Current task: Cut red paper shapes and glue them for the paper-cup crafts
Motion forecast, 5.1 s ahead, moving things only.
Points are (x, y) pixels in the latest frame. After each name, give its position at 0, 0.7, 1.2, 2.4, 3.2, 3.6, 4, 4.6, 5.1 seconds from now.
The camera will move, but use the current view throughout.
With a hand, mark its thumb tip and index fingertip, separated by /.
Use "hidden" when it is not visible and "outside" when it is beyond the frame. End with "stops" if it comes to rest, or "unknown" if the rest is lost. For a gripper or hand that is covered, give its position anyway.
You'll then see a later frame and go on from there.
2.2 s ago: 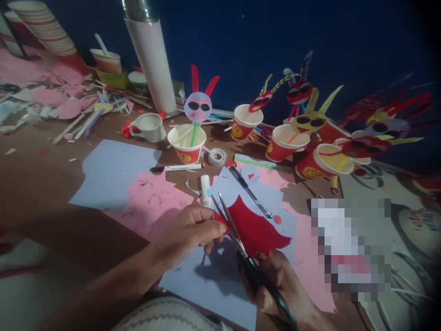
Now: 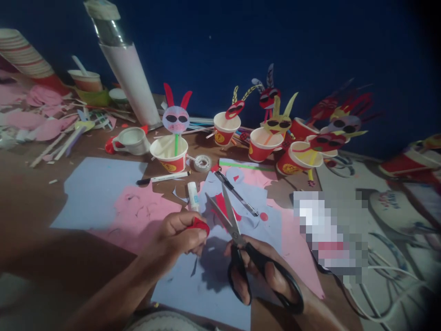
black-handled scissors: (240, 243) (254, 243) (269, 231) (232, 250) (232, 251) (232, 253) stops
red paper circle: (201, 227) (228, 268) (241, 245) (216, 225) (215, 227) (215, 226) (213, 226) stops
left hand: (206, 234)/(202, 245) (230, 280)/(224, 290) (242, 256)/(235, 261) (215, 225)/(211, 237) (214, 229)/(208, 239) (214, 228)/(208, 239) (214, 227)/(208, 238) (209, 228)/(205, 238) (212, 226)/(210, 238)
right hand: (268, 270)/(228, 253) (241, 274)/(238, 246) (246, 247)/(252, 230) (236, 288)/(229, 274) (236, 288)/(228, 272) (235, 284)/(225, 266) (236, 285)/(225, 265) (233, 291)/(231, 276) (233, 288)/(225, 269)

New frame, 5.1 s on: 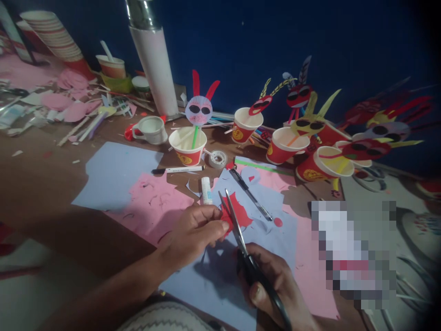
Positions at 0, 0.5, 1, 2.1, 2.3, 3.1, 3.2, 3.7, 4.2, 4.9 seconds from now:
left hand: (227, 224)/(223, 236) (224, 224)/(222, 233) (224, 230)/(217, 239) (226, 228)/(217, 238) (229, 225)/(222, 238) (226, 227)/(219, 240) (226, 227)/(219, 240) (224, 228)/(218, 239) (226, 225)/(222, 241) (225, 231)/(213, 241)

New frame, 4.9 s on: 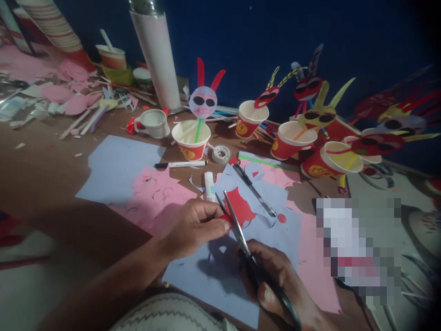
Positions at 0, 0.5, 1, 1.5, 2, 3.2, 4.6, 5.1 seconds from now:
black-handled scissors: (248, 255) (249, 255) (251, 256) (255, 258) (259, 259) (253, 221) (280, 253) (256, 263)
red paper circle: (227, 221) (226, 221) (225, 222) (226, 226) (227, 227) (238, 223) (239, 239) (231, 238)
left hand: (229, 225)/(217, 235) (228, 225)/(218, 234) (227, 227)/(217, 233) (227, 230)/(225, 236) (228, 232)/(224, 241) (233, 223)/(236, 244) (242, 243)/(237, 245) (230, 242)/(227, 241)
right hand: (258, 293)/(239, 270) (259, 294)/(240, 267) (256, 296)/(239, 264) (260, 300)/(242, 262) (260, 298)/(244, 260) (264, 241)/(255, 222) (284, 295)/(265, 245) (280, 315)/(246, 269)

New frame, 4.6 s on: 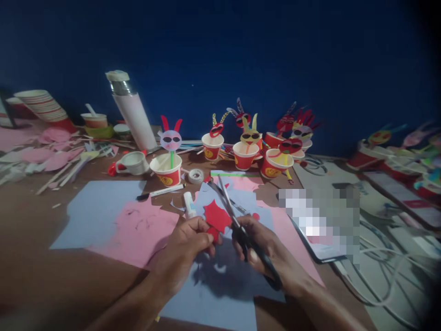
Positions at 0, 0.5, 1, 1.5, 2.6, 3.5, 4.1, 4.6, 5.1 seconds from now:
black-handled scissors: (240, 232) (230, 249) (233, 252) (234, 253) (239, 245) (235, 222) (221, 252) (217, 259) (217, 256)
red paper circle: (213, 235) (206, 236) (207, 238) (207, 238) (206, 237) (218, 237) (165, 223) (190, 210) (188, 217)
left hand: (216, 237)/(213, 241) (205, 238)/(204, 240) (206, 242)/(206, 241) (206, 242)/(206, 243) (205, 241)/(204, 242) (214, 234)/(214, 245) (165, 223)/(161, 223) (190, 207)/(186, 212) (189, 214)/(184, 216)
right hand: (241, 255)/(233, 234) (241, 271)/(224, 260) (236, 278)/(224, 262) (238, 277)/(226, 265) (241, 268)/(232, 255) (228, 247)/(229, 224) (240, 269)/(222, 250) (238, 265)/(222, 251) (235, 261)/(222, 251)

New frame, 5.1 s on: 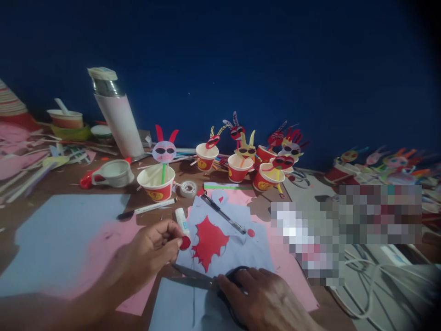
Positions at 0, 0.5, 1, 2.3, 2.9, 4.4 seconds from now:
red paper circle: (185, 243) (184, 243) (184, 241) hidden (236, 253) (232, 243)
smaller red paper circle: (251, 233) (251, 233) (249, 232) (241, 253) stops
left hand: (186, 240)/(180, 242) (187, 242)/(180, 241) (185, 241)/(178, 240) (188, 245)/(187, 246) (233, 257)/(236, 264) (231, 238)/(228, 248)
right hand: (234, 289)/(221, 278) (253, 273)/(242, 272) (257, 232)/(252, 231) (259, 250)/(251, 249) (280, 260)/(273, 260) (264, 257)/(258, 262)

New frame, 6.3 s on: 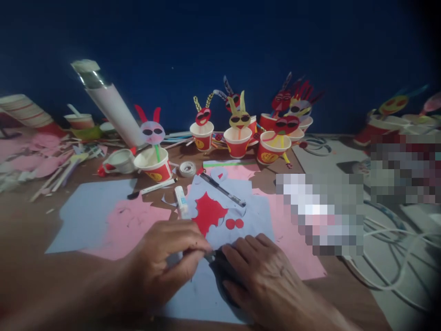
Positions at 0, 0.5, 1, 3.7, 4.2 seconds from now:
black-handled scissors: (215, 259) (214, 264) (256, 216) (152, 237) (152, 237)
jagged red paper sheet: (209, 213) (209, 213) (209, 213) (191, 219) (194, 222)
right hand: (231, 278)/(230, 267) (229, 275)/(224, 258) (262, 238)/(252, 213) (204, 211)/(204, 211) (197, 204)/(203, 207)

